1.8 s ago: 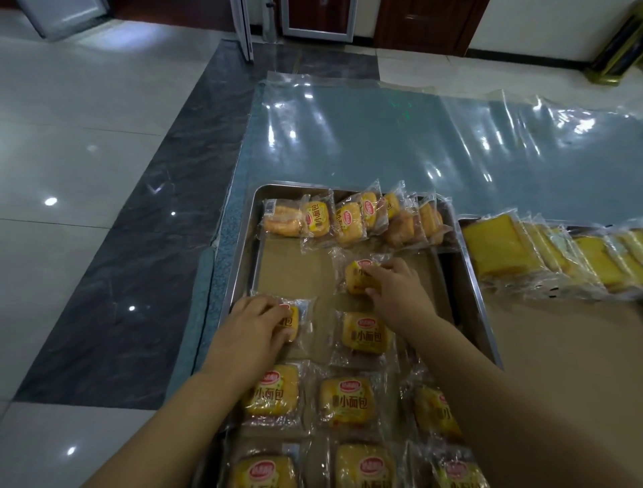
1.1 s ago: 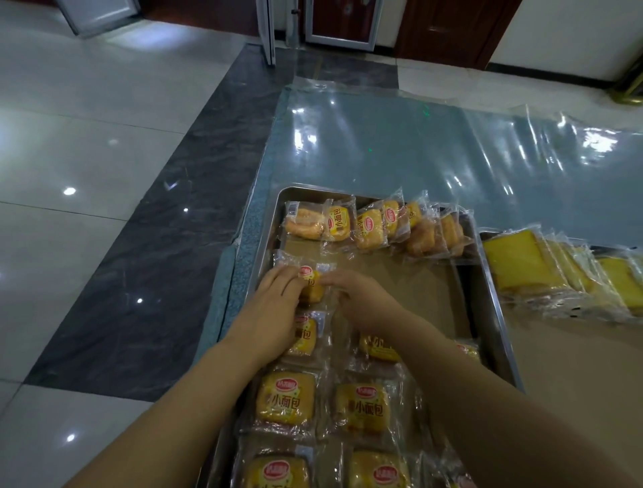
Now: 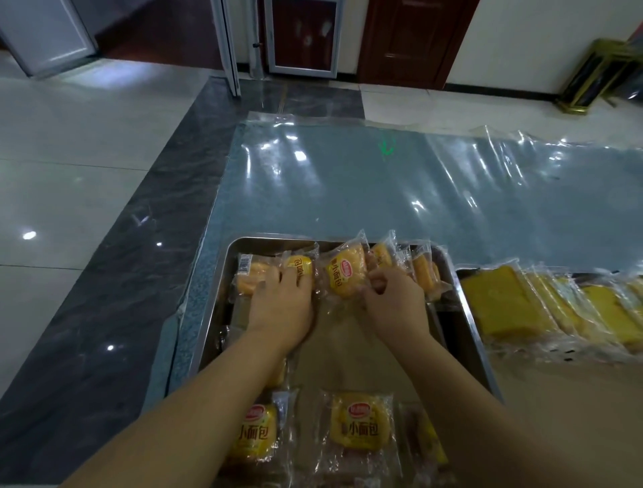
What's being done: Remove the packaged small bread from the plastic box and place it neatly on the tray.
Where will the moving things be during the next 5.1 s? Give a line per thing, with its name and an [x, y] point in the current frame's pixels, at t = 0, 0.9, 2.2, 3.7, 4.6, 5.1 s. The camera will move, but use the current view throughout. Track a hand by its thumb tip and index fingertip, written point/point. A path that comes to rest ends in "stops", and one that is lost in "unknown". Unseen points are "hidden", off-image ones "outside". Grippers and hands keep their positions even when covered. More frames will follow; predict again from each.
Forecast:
packaged small bread: [254, 277] [254, 277] [254, 277] [281, 281] [280, 317] [273, 316]
packaged small bread: [298, 268] [357, 359] [356, 365] stops
packaged small bread: [346, 270] [430, 346] [424, 368] stops
packaged small bread: [380, 257] [380, 257] [380, 257] [334, 278] [283, 276] [264, 273]
left hand: [311, 296]/[305, 279] [312, 391]/[333, 359] [335, 334]/[334, 307] [269, 280]/[255, 266] [273, 309]/[275, 289] [268, 338]/[273, 313]
right hand: [363, 285]/[365, 276] [452, 325]/[444, 301] [395, 295]/[391, 282] [345, 285]/[350, 260] [296, 276]/[283, 249] [295, 299]/[283, 270]

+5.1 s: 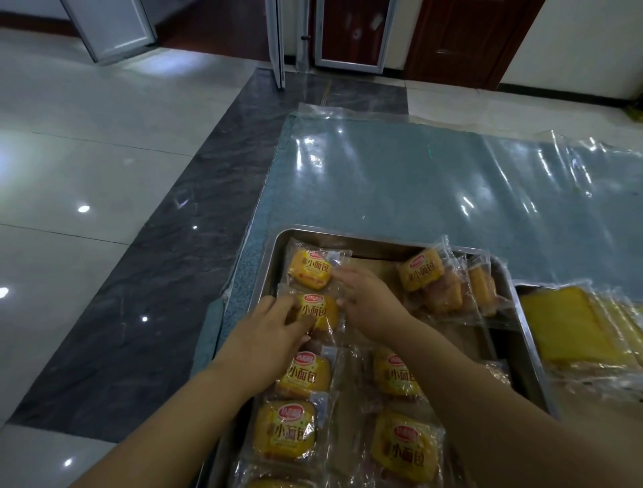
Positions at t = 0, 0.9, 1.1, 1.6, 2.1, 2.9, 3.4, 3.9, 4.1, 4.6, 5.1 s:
packaged small bread: [316, 312] [302, 310] stops
packaged small bread: [421, 270] [421, 270] [418, 270] [398, 286] [389, 320] [383, 322] stops
packaged small bread: [443, 294] [443, 294] [443, 294] [443, 292] [416, 280] [395, 278] [412, 269] [390, 277] [396, 278] stops
packaged small bread: hidden hidden hidden hidden hidden [457, 279] [454, 285] [450, 292] [455, 284] [461, 309] [472, 320]
left hand: [311, 334]/[317, 309] [363, 312]/[367, 292] [416, 296]/[411, 260] [410, 308]/[415, 261] [382, 314]/[385, 301] [379, 302]/[390, 277] [400, 261]/[406, 242] [381, 279]/[371, 259] [420, 284]/[406, 274] [445, 316]/[436, 294] [456, 331]/[446, 299]
right hand: [338, 298]/[328, 266] [415, 295]/[414, 276] [463, 282]/[466, 273] [469, 300]/[462, 291] [434, 292]/[422, 285] [413, 285]/[417, 284] [431, 245]/[419, 238] [471, 302]/[479, 290] [479, 295]/[474, 289] [498, 342]/[491, 327] [524, 323]/[525, 310]

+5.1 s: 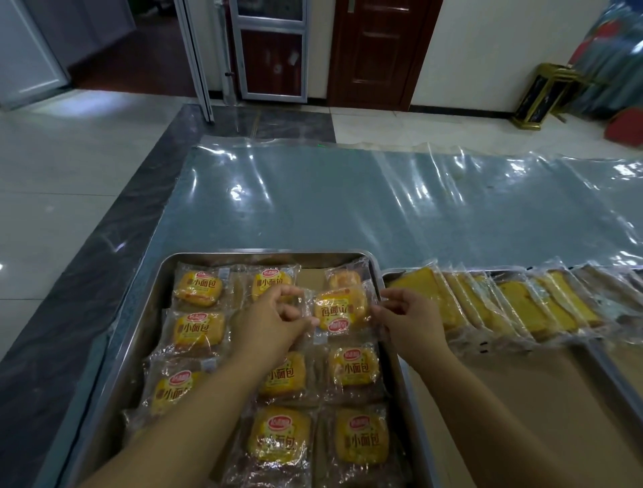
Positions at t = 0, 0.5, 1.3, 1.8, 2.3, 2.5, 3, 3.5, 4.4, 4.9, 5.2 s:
packaged small bread: [340, 309] [344, 303] [321, 312] [328, 311] [338, 318] stops
packaged small bread: [344, 280] [344, 280] [344, 280] [341, 273] [333, 287] [331, 286] [334, 281] stops
left hand: [317, 320]/[305, 293] [329, 282]/[328, 274] [301, 309]/[290, 298] [311, 313]/[290, 302] [320, 318]/[301, 307] [310, 316]/[304, 296] [282, 313]/[271, 275] [293, 317]/[285, 283] [288, 374]/[291, 335] [291, 486]/[291, 421] outside/[290, 426]
right hand: [374, 303]/[375, 292] [366, 255]/[359, 251] [355, 287]/[368, 292] [355, 281]/[357, 281] [343, 306]/[334, 295] [326, 312]/[319, 288] [326, 315]/[322, 281] [324, 320]/[323, 286] [340, 381]/[337, 342] outside/[335, 428] outside/[338, 442]

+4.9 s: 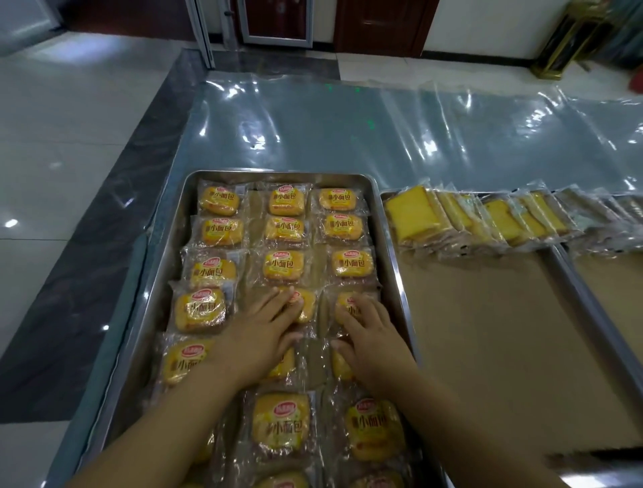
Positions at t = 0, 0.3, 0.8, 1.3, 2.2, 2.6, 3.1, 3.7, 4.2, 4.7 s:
left hand: [301, 330]/[301, 293] [310, 334]/[300, 296] [311, 297]/[299, 261] [302, 333]/[300, 301] [303, 422]/[298, 374] outside/[311, 434] [207, 403]/[196, 353] [224, 349]/[206, 297] [229, 352]/[227, 308] [334, 346]/[329, 337]
right hand: [330, 337]/[335, 298] [333, 345]/[337, 307] [341, 289]/[347, 265] [354, 318]/[349, 290] [368, 421]/[360, 388] outside/[349, 433] [318, 447]/[315, 411] [292, 389]/[292, 357] [314, 379]/[315, 350] [435, 358]/[437, 340]

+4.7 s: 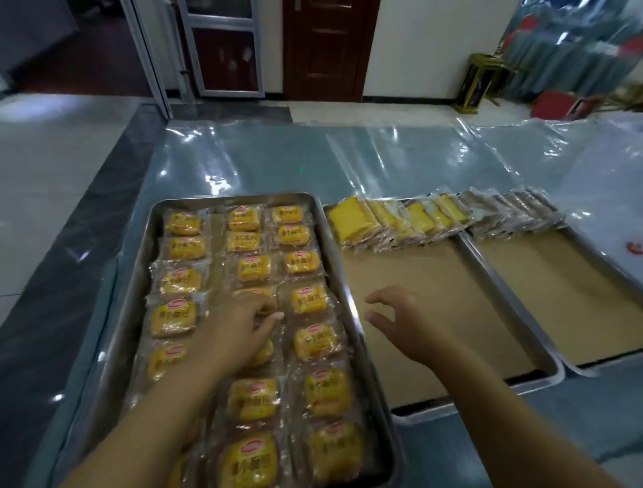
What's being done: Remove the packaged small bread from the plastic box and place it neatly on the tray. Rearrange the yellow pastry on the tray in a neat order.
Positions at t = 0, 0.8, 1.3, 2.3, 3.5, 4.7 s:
wrapped yellow pastry slice: [351, 219] [351, 219] [351, 221] [416, 324] [422, 370] [422, 370]
wrapped yellow pastry slice: hidden [381, 206] [377, 210] [481, 310] [496, 356] [496, 356]
wrapped yellow pastry slice: [383, 216] [383, 216] [383, 216] [383, 216] [383, 216] [372, 231]
wrapped yellow pastry slice: hidden hidden hidden [416, 219] [416, 219] [399, 219]
left hand: [282, 311]/[278, 308] [373, 240]/[365, 229] [369, 245]/[359, 215] [411, 323]/[408, 303] [432, 338]/[419, 320] [383, 234]/[367, 231]
right hand: [365, 316]/[366, 304] [406, 225]/[405, 220] [385, 225]/[386, 231] [496, 284]/[489, 284] [479, 306]/[467, 295] [411, 224]/[414, 221]

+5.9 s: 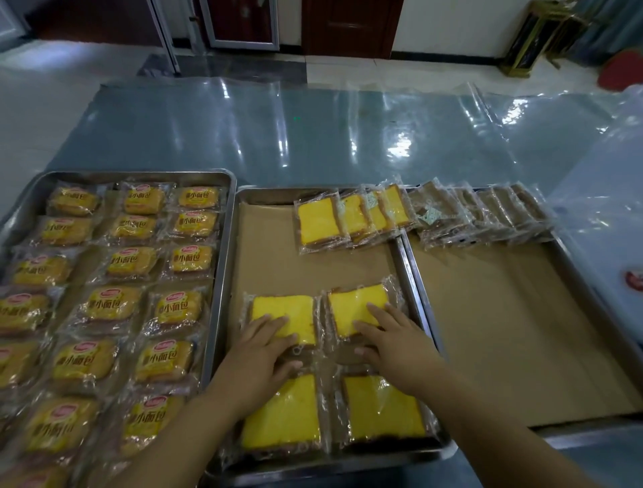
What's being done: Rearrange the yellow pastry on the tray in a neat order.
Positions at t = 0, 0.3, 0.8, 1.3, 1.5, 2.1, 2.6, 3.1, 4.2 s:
wrapped yellow pastry slice: [283, 319] [281, 331] [285, 339] stops
wrapped yellow pastry slice: [360, 309] [362, 327] stops
wrapped yellow pastry slice: [318, 220] [318, 220] [318, 220] [320, 224] [307, 233] [288, 262] [284, 268] [281, 276] [269, 274]
wrapped yellow pastry slice: [354, 215] [354, 215] [354, 215] [351, 213] [342, 224] [315, 202] [287, 215] [271, 216] [271, 216]
wrapped yellow pastry slice: [375, 212] [375, 212] [375, 212] [375, 212] [375, 212] [375, 212] [375, 212] [375, 212] [357, 260]
wrapped yellow pastry slice: [396, 205] [396, 205] [396, 205] [396, 205] [396, 205] [396, 205] [396, 205] [396, 205] [380, 208]
left hand: [299, 358]/[300, 327] [297, 360]/[298, 345] [314, 244]/[307, 241] [326, 235]/[307, 234] [312, 242]/[287, 229] [283, 266]/[277, 253] [277, 278]/[273, 266] [277, 269]/[274, 264] [349, 243]/[342, 231]
right hand: [357, 345]/[352, 318] [361, 346]/[360, 337] [356, 222]/[365, 207] [356, 223]/[366, 217] [357, 226]/[356, 212] [331, 214]/[322, 203] [313, 239]/[294, 222] [310, 227]/[298, 219] [398, 217]/[400, 209]

